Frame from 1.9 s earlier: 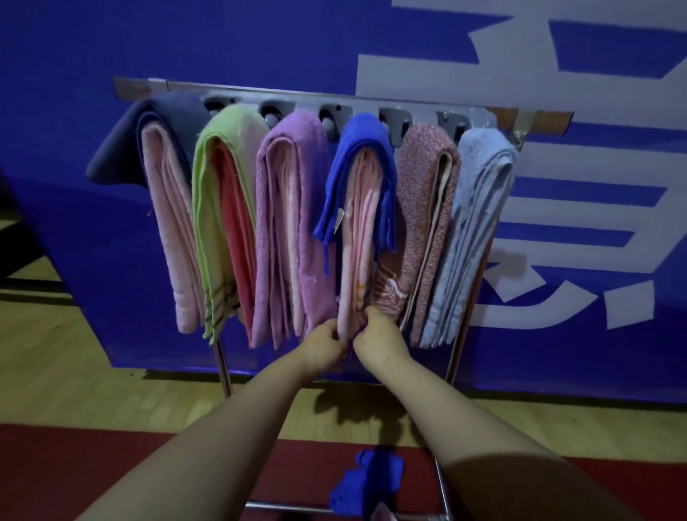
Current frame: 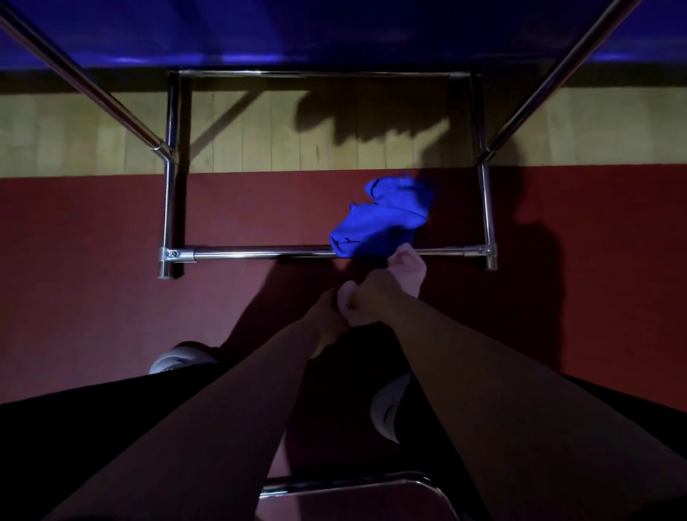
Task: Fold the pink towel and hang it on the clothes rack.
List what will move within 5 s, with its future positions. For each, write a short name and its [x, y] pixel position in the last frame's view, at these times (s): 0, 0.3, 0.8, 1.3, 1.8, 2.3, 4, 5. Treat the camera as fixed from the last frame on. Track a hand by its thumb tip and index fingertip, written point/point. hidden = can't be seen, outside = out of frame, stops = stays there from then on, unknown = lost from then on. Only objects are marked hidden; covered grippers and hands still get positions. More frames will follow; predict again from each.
small pink towel: [399, 275] [348, 305] [337, 358] hidden hidden hidden hidden hidden
left hand: [359, 322]/[347, 299] [346, 307]/[344, 299] [335, 289]/[327, 287] unknown
right hand: [347, 290]/[354, 284] [333, 292]/[330, 287] [364, 283]/[359, 280] unknown

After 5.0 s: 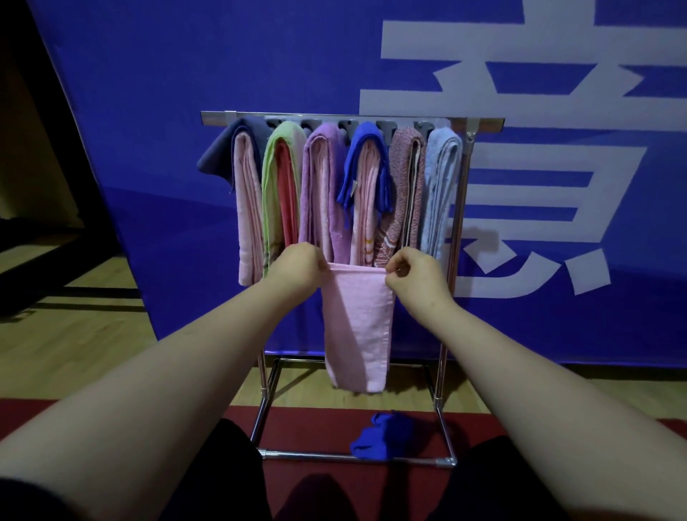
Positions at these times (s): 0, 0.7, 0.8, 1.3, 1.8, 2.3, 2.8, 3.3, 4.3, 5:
small pink towel: [357, 327] [356, 346] [363, 343] [367, 339] [369, 338] [347, 323] [353, 323] [349, 320] [355, 308] [363, 289]
left hand: [320, 273]/[321, 277] [362, 271]/[352, 286] [358, 277]/[358, 283] [365, 285]/[355, 267] [353, 298]/[354, 283] [357, 270]/[352, 273] [355, 254]/[352, 256] [357, 297]/[355, 290] [333, 277]/[331, 273] [355, 270]/[351, 266]
right hand: [394, 276]/[387, 272] [377, 277]/[358, 271] [372, 275]/[360, 267] [356, 281]/[365, 265] [372, 284]/[368, 270] [372, 283]/[365, 269] [355, 317]/[355, 307] [354, 288]/[355, 281] [348, 295]/[361, 295] [360, 282]/[362, 269]

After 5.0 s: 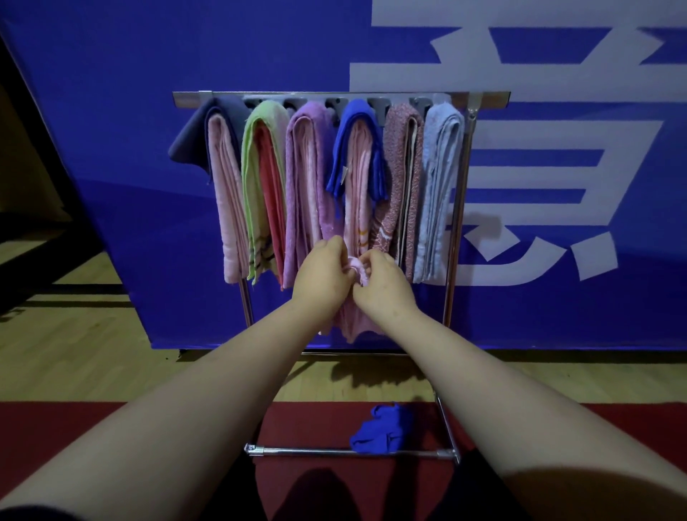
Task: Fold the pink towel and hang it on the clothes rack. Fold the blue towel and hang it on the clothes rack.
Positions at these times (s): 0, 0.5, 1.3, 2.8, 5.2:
small pink towel: [356, 288] [378, 270] [422, 108] [403, 121] hidden
left hand: [347, 268]/[342, 263] [377, 260]/[367, 254] [406, 104]/[399, 99] [383, 158]/[381, 150] [356, 432]/[353, 439]
right hand: [354, 281]/[355, 266] [386, 256]/[383, 258] [430, 110]/[435, 107] [433, 148]/[426, 138] [367, 441]/[373, 440]

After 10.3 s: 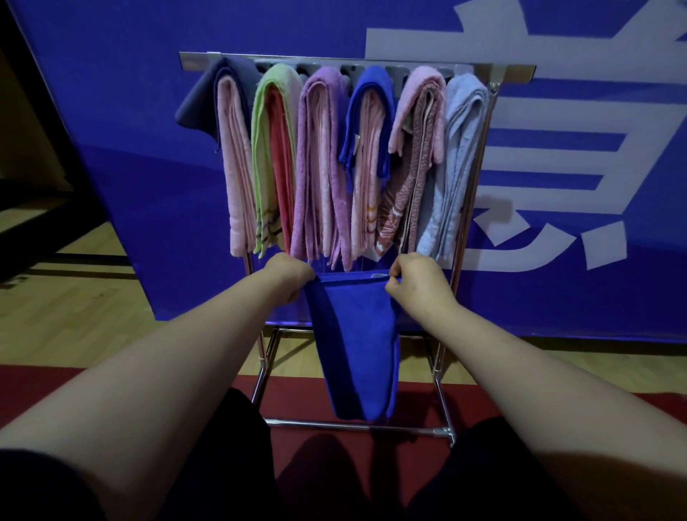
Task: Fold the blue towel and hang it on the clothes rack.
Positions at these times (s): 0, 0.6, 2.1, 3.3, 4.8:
small royal blue towel: [356, 342] [355, 334] [371, 345] [360, 315] [352, 297]
left hand: [310, 278]/[304, 273] [318, 274]/[312, 282] [362, 276]/[359, 260] [365, 271]/[349, 257] [356, 286]/[338, 272]
right hand: [397, 278]/[394, 277] [403, 279]/[402, 278] [381, 274]/[374, 268] [396, 263]/[381, 264] [370, 264]/[370, 260]

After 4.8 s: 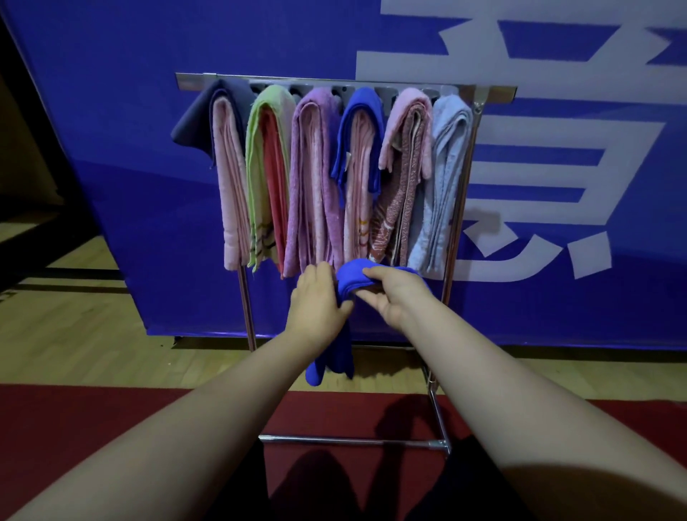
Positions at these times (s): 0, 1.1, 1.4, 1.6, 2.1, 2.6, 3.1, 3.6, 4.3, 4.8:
small royal blue towel: [346, 309] [377, 313] [409, 254] [429, 221] [468, 131] [472, 97] [457, 121] [453, 119] [442, 129] [445, 128]
left hand: [349, 298]/[331, 285] [373, 273]/[368, 264] [393, 250]/[387, 241] [415, 216]/[413, 210] [449, 121]/[450, 117] [448, 83]/[454, 70] [431, 131]/[425, 112] [438, 143]/[429, 123] [402, 167]/[398, 145] [428, 198]/[429, 205]
right hand: [362, 277]/[362, 272] [391, 277]/[388, 269] [415, 251]/[418, 241] [431, 229]/[440, 218] [483, 141]/[493, 125] [485, 94]/[490, 83] [483, 122]/[483, 110] [482, 127]/[483, 114] [473, 146]/[464, 126] [456, 178]/[453, 176]

